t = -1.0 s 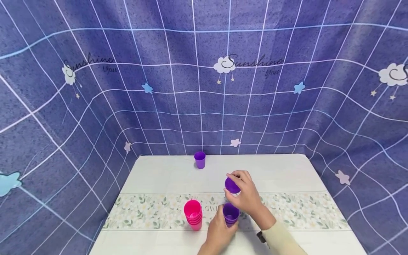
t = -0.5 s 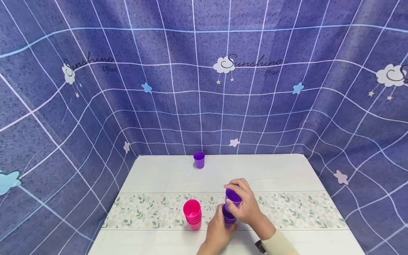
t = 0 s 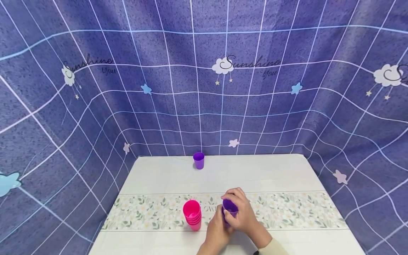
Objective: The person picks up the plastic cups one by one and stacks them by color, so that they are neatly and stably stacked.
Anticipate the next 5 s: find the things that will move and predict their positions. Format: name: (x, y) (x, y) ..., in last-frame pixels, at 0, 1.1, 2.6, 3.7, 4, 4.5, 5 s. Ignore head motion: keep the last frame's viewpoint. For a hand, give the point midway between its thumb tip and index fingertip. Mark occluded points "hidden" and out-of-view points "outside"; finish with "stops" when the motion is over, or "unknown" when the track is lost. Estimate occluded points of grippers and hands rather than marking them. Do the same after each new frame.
right hand: (219, 205) (219, 201) (209, 182) (200, 173) (198, 169) (195, 162) (192, 161)

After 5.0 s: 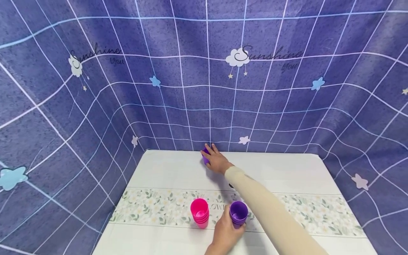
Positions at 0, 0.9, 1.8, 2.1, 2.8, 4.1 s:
purple plastic cup: (206, 156) (209, 159) (219, 169) (225, 175) (232, 188) (240, 204)
right hand: (200, 157) (202, 158) (213, 165) (218, 170) (224, 184) (229, 200)

